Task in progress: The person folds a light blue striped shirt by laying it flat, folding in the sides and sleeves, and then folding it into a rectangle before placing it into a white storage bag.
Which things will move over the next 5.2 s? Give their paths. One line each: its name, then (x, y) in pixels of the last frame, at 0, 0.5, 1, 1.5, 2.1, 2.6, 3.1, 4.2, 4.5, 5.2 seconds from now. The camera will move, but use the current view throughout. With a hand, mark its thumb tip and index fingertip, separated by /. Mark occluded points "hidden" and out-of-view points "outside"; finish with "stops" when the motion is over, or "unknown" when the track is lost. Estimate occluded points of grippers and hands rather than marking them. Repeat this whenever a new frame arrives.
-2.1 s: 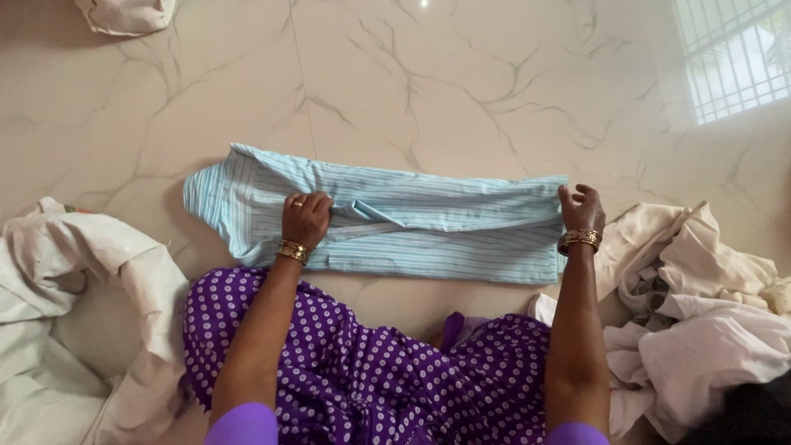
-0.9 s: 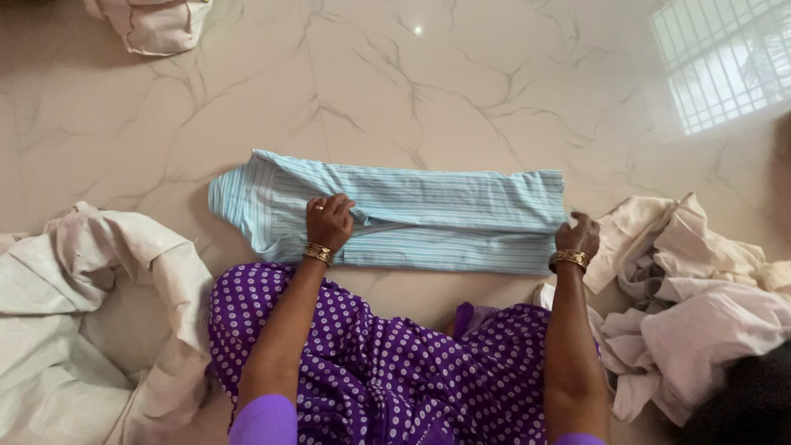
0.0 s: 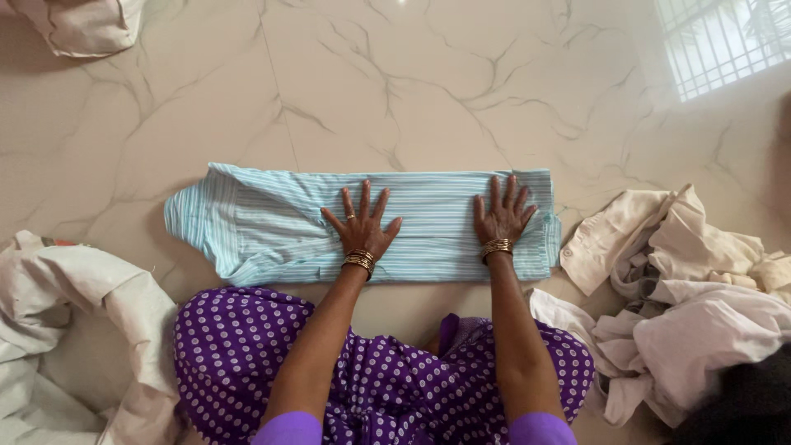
light blue striped shirt: (371, 225) (368, 225) (366, 229) (382, 235) (384, 233) (386, 237) (386, 241) (357, 232) (355, 223) (349, 219)
left hand: (401, 220)/(385, 189) (397, 221)/(383, 191) (404, 223)/(389, 193) (375, 225)/(357, 193) (332, 207)/(310, 178) (280, 184)/(259, 158) (244, 277)/(237, 257) (395, 240)/(386, 212) (388, 231)/(382, 206) (385, 231)/(381, 206)
right hand: (478, 196)/(497, 176) (454, 205)/(474, 182) (419, 217)/(437, 192) (411, 231)/(428, 208) (413, 234)/(429, 211) (416, 236)/(433, 214) (418, 237)/(433, 214) (406, 227)/(419, 205) (484, 212)/(508, 198) (491, 190)/(515, 177)

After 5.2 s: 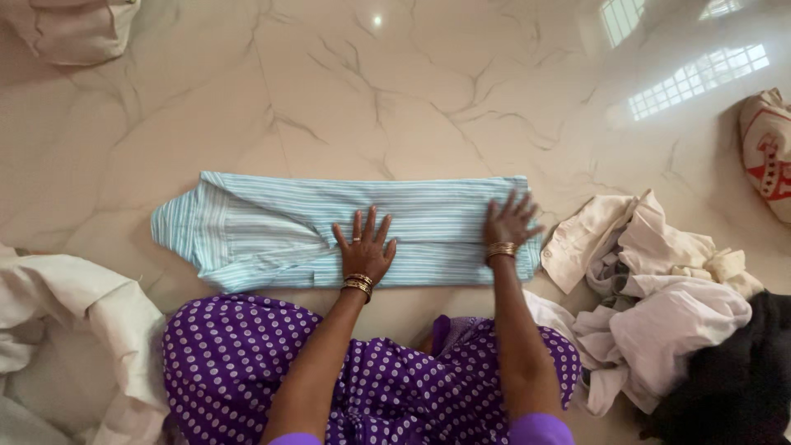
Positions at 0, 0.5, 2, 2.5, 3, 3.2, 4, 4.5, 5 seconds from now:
light blue striped shirt: (356, 230) (359, 229) (362, 234) (346, 213) (351, 211) (335, 214) (309, 226) stops
left hand: (393, 241)/(388, 216) (395, 238)/(387, 214) (305, 207)/(287, 185) (434, 257)/(431, 227) (435, 252)/(431, 224) (410, 220)/(412, 206) (337, 228)/(343, 220) (337, 225)/(342, 221) (353, 215)/(337, 206)
right hand: (493, 201)/(515, 188) (461, 216)/(483, 198) (408, 237)/(418, 214) (500, 204)/(531, 204) (495, 197)/(506, 192) (450, 196)/(464, 188) (391, 207)/(407, 191) (384, 224)/(385, 208) (368, 244)/(369, 221)

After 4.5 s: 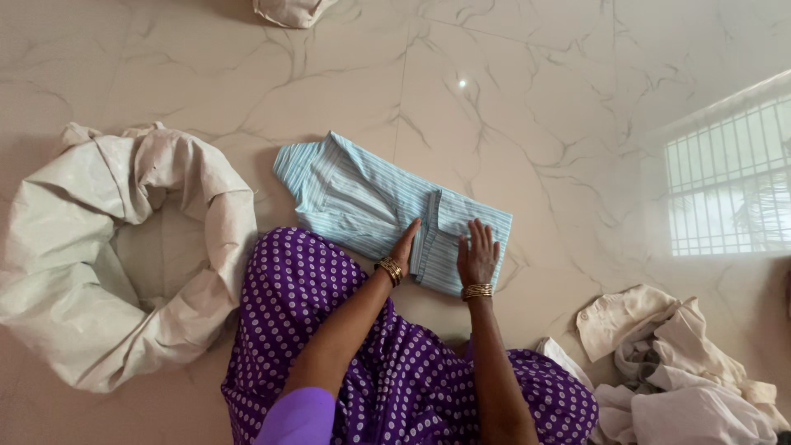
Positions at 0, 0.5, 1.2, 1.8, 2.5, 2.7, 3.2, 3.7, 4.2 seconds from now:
left hand: (417, 220)/(417, 220) (435, 217)/(420, 205) (467, 236)/(473, 215) (459, 218)/(459, 195) (443, 245)/(443, 218) (426, 242)/(424, 215) (436, 242)/(434, 216) (464, 229)/(466, 205) (446, 232)/(448, 219)
right hand: (463, 236)/(469, 222) (439, 249)/(447, 229) (471, 236)/(483, 219) (480, 224)/(495, 209) (455, 261)/(475, 245) (454, 258)/(470, 242) (464, 255)/(481, 240) (475, 233)/(489, 218) (507, 236)/(520, 227)

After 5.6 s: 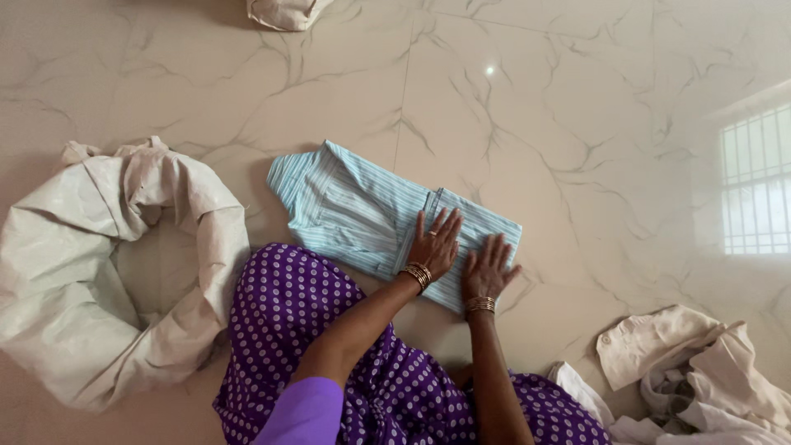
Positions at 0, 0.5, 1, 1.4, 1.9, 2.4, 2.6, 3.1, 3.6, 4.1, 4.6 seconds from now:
light blue striped shirt: (393, 224) (385, 221) (383, 223) (385, 221) (399, 237) (353, 231) (337, 223) (333, 208) (319, 210) (355, 220) (397, 243)
left hand: (453, 238)/(454, 212) (438, 249)/(439, 223) (428, 250)/(428, 223) (432, 301)/(432, 263) (433, 314)/(440, 281) (368, 281)/(367, 255) (356, 263)/(342, 239) (325, 238)/(313, 224) (287, 227)/(282, 222) (316, 236)/(317, 232) (400, 291)/(394, 277)
right hand: (473, 251)/(494, 236) (453, 260)/(472, 243) (480, 259)/(504, 246) (473, 257)/(483, 258) (483, 264)/(488, 263) (389, 215)/(396, 219) (358, 200)/(370, 211) (323, 187)/(337, 190) (343, 185)/(353, 178) (389, 246)/(404, 238) (457, 260)/(470, 249)

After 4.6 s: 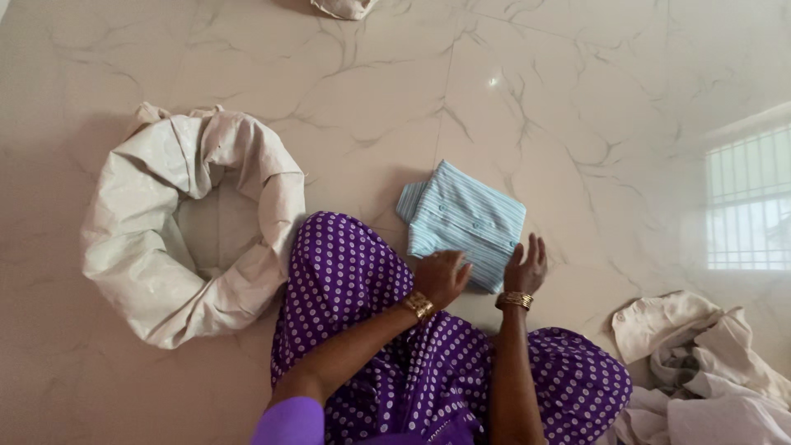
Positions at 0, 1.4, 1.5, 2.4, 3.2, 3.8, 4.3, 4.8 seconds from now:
light blue striped shirt: (465, 224) (470, 244) (469, 243) (458, 240) (462, 235) (476, 241) stops
left hand: (470, 267)/(462, 255) (474, 226)/(468, 198) (466, 227)/(454, 200) (450, 257)/(451, 228) (429, 254)/(407, 234) (463, 250)/(462, 224) stops
right hand: (520, 242)/(533, 232) (490, 230)/(512, 219) (495, 239)/(517, 236) (452, 257)/(474, 239) (522, 230)/(527, 219) (487, 247)/(513, 239) (473, 211)/(483, 190) (483, 190)/(497, 173)

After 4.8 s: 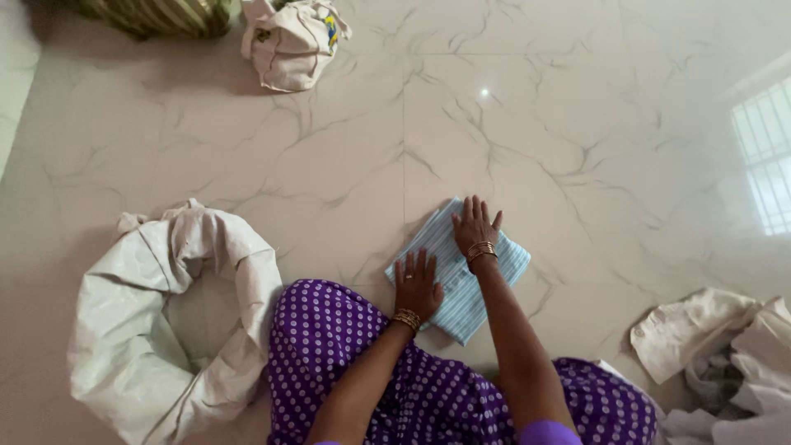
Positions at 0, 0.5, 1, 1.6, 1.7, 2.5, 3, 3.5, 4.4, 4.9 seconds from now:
left hand: (438, 282)/(431, 253) (434, 275)/(424, 249) (406, 272)/(389, 248) (402, 292)/(388, 277) (409, 297)/(394, 272) (433, 305)/(415, 278) (436, 309)/(439, 281) (433, 294)/(424, 267) (457, 255)/(454, 228) (447, 236)/(438, 212)
right hand: (451, 215)/(463, 195) (473, 255)/(503, 240) (448, 290)/(476, 272) (472, 317)/(455, 295) (476, 323)/(471, 297) (463, 313)/(487, 296) (444, 309)/(456, 285) (449, 296)/(462, 272) (467, 251)/(482, 230) (473, 232)/(491, 211)

